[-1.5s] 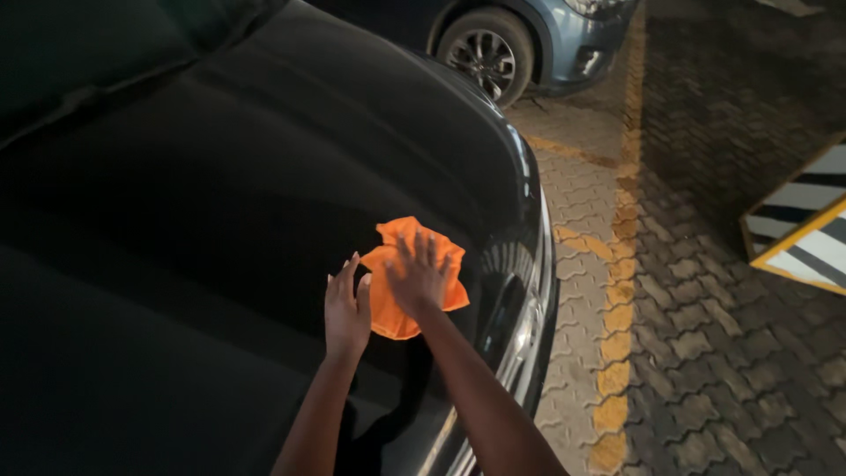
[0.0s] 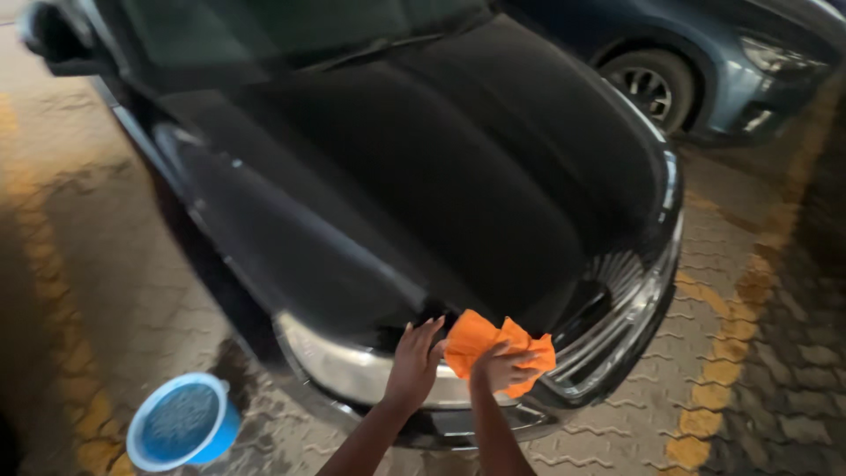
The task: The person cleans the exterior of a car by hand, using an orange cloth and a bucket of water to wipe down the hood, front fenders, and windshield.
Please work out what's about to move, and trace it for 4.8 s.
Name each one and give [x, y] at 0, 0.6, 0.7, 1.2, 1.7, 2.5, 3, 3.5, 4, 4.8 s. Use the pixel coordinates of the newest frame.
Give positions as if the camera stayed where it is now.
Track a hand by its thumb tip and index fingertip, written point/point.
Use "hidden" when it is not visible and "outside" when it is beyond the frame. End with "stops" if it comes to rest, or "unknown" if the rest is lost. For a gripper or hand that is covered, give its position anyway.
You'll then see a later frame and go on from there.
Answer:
orange cloth: [497, 353] [349, 343] [330, 330] [235, 260] [129, 316] [176, 405] [201, 413] [204, 434] [184, 420] [202, 419]
left hand: [441, 343]/[441, 318] [285, 359]/[283, 338] [265, 349]/[263, 332] [185, 286]/[182, 277] [123, 317]/[127, 318] [145, 417]/[142, 415] [189, 441]/[189, 418] [196, 422]/[206, 420] [186, 415]/[197, 414] [198, 438]/[198, 446]
right hand: [508, 337]/[543, 351] [320, 335]/[352, 310] [300, 328]/[325, 301] [209, 269]/[206, 235] [132, 300]/[118, 282] [206, 394]/[204, 379] [210, 435]/[202, 411] [188, 426]/[200, 413] [164, 418]/[162, 418] [216, 434]/[209, 419]

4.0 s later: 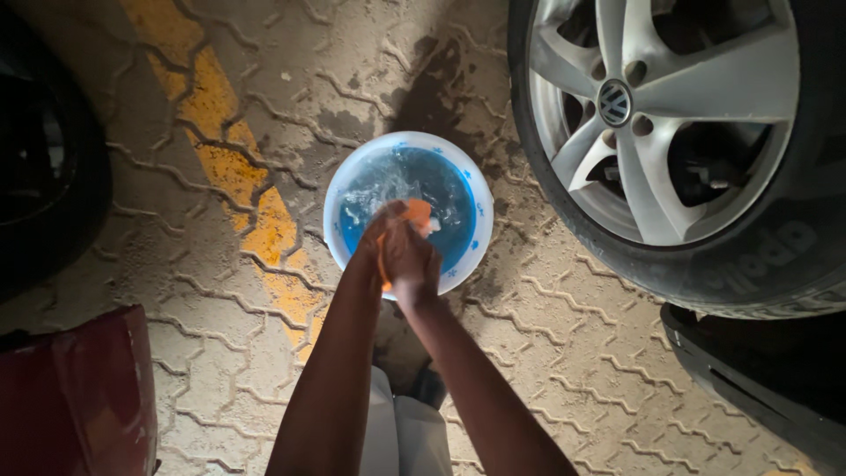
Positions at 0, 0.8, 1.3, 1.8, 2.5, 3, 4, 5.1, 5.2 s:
orange cloth: [407, 227] [396, 195] [402, 204] [415, 208] [413, 214] [415, 204] [410, 234] [437, 240] [431, 245]
left hand: [395, 204]/[410, 205] [388, 222]/[378, 222] [404, 191]/[420, 197] [400, 213]/[410, 215] [381, 184]/[378, 190] [414, 181]/[427, 190] [374, 218]/[401, 213] [401, 218]/[401, 213] [412, 217]/[424, 207]
right hand: [391, 233]/[383, 227] [429, 242]/[417, 211] [384, 249]/[390, 240] [414, 212]/[417, 211] [404, 230]/[407, 201] [373, 227]/[378, 219] [434, 219]/[415, 215] [475, 216]/[431, 203] [484, 237]/[430, 215]

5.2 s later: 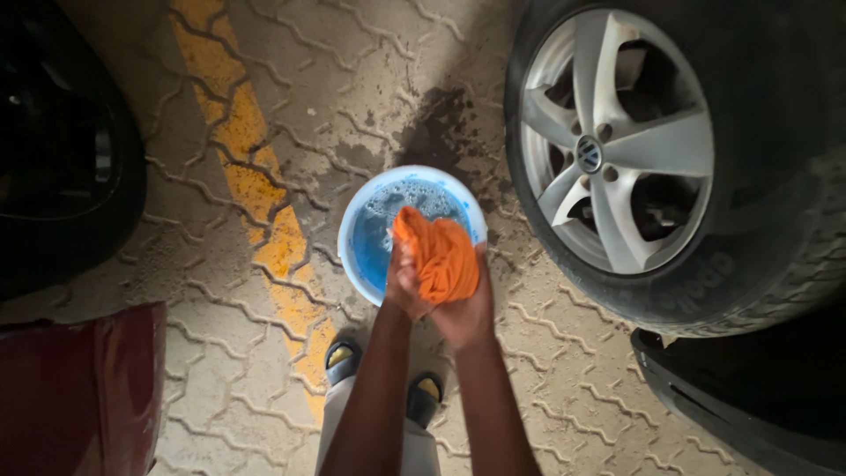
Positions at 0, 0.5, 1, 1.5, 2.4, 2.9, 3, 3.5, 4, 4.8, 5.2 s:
orange cloth: [438, 257] [425, 281] hidden hidden [507, 245] [482, 388] [490, 359] [555, 276] [435, 167] hidden hidden
left hand: [421, 234]/[431, 227] [437, 233]/[452, 218] [422, 216]/[424, 230] [438, 217]/[438, 210] [511, 247]/[502, 228] unknown
right hand: [483, 249]/[440, 230] [421, 281]/[405, 271] [393, 278]/[402, 271] [406, 276]/[435, 254] [478, 266]/[515, 213] [572, 288]/[554, 276] [638, 284]/[602, 268] [744, 216]/[712, 221] outside unknown

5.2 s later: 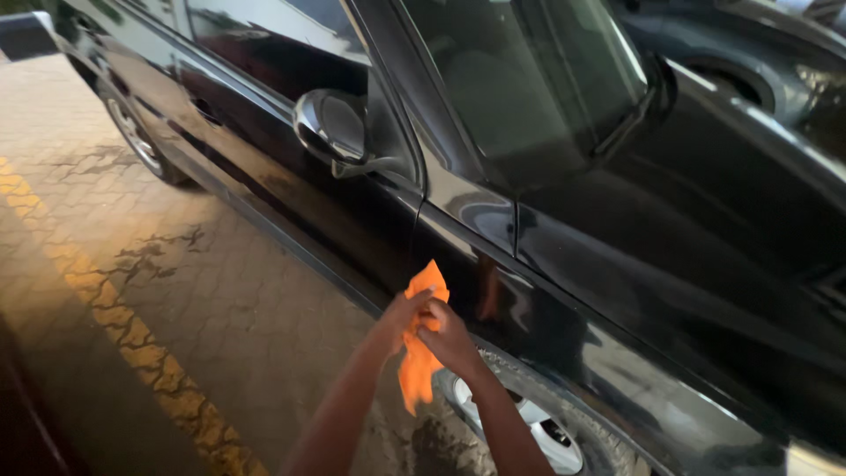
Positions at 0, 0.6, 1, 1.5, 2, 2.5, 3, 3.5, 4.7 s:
orange cloth: [422, 331] [441, 248] [446, 233] [482, 237] [540, 267] [610, 326] [670, 377] [565, 305] [563, 317]
left hand: [430, 290]/[430, 297] [475, 210]/[475, 197] [437, 196]/[440, 185] [458, 211]/[466, 207] [519, 239]/[527, 239] [568, 268]/[576, 270] [572, 272]/[583, 270] [576, 268]/[585, 258] [572, 266]/[580, 253]
right hand: [421, 329]/[419, 305] [438, 262]/[446, 230] [432, 231]/[444, 206] [475, 237]/[499, 221] [538, 265]/[563, 249] [618, 324]/[647, 301] [694, 369]/[730, 369] [557, 296]/[594, 291] [555, 305]/[593, 307]

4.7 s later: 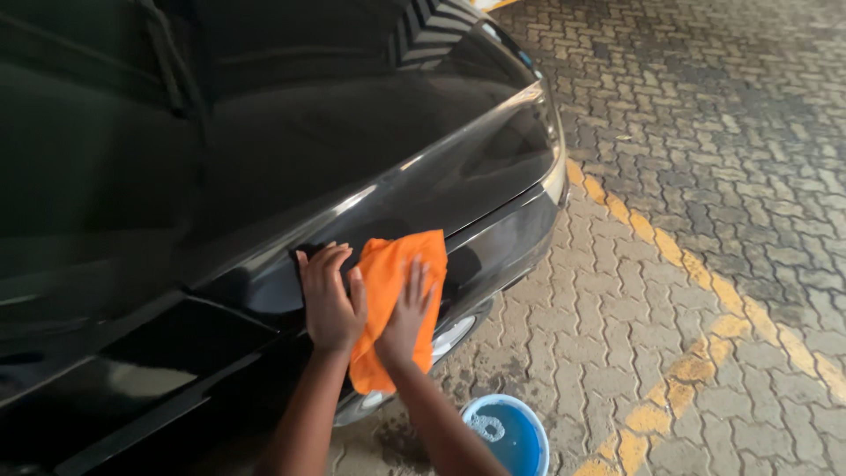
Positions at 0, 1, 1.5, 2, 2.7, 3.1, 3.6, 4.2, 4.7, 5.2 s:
orange cloth: [398, 304] [501, 239] [519, 245] [518, 265] [506, 232] [517, 257] [471, 285] [491, 233] [334, 329] [371, 337]
left hand: [357, 272]/[346, 252] [487, 222]/[485, 210] [493, 219]/[480, 204] [496, 218]/[480, 203] [497, 218]/[486, 200] [501, 218]/[486, 202] [497, 221]/[486, 202] [343, 352]/[334, 334] [300, 402]/[288, 385] [242, 437]/[232, 420]
right hand: [379, 304]/[404, 265] [504, 221]/[521, 188] [547, 225]/[558, 217] [517, 239]/[526, 234] [518, 223]/[522, 220] [529, 240]/[532, 237] [422, 279]/[438, 262] [438, 250]/[457, 234] [306, 347]/[334, 303] [369, 339]/[382, 304]

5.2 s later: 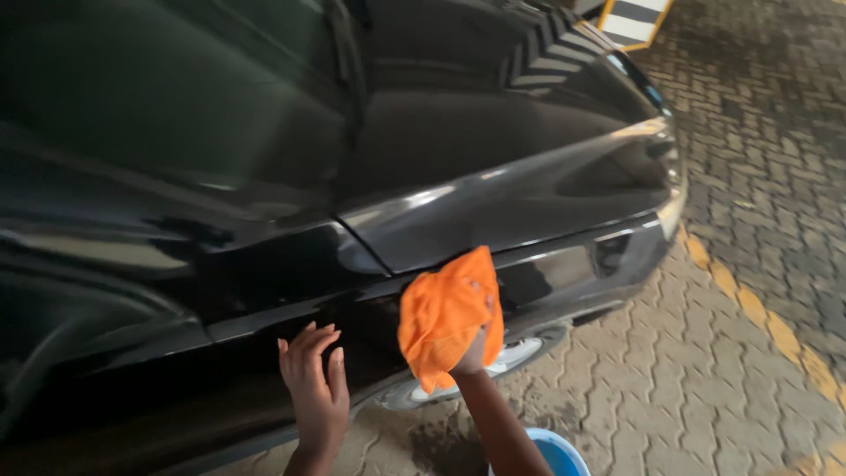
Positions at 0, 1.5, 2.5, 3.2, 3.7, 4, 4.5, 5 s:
orange cloth: [451, 315] [306, 345] [277, 354] [215, 365] [198, 325] [215, 330] [299, 335] [342, 372]
left hand: [340, 352]/[335, 334] [214, 386]/[214, 378] [134, 431]/[127, 415] [102, 443]/[80, 431] [101, 448]/[84, 435] [115, 437]/[98, 427] [163, 429]/[146, 418] [263, 415]/[244, 405]
right hand: [449, 315]/[466, 288] [288, 357]/[249, 336] [254, 392]/[207, 359] [171, 403]/[113, 375] [150, 340]/[102, 290] [168, 346]/[130, 295] [278, 359]/[241, 321] [330, 406]/[299, 391]

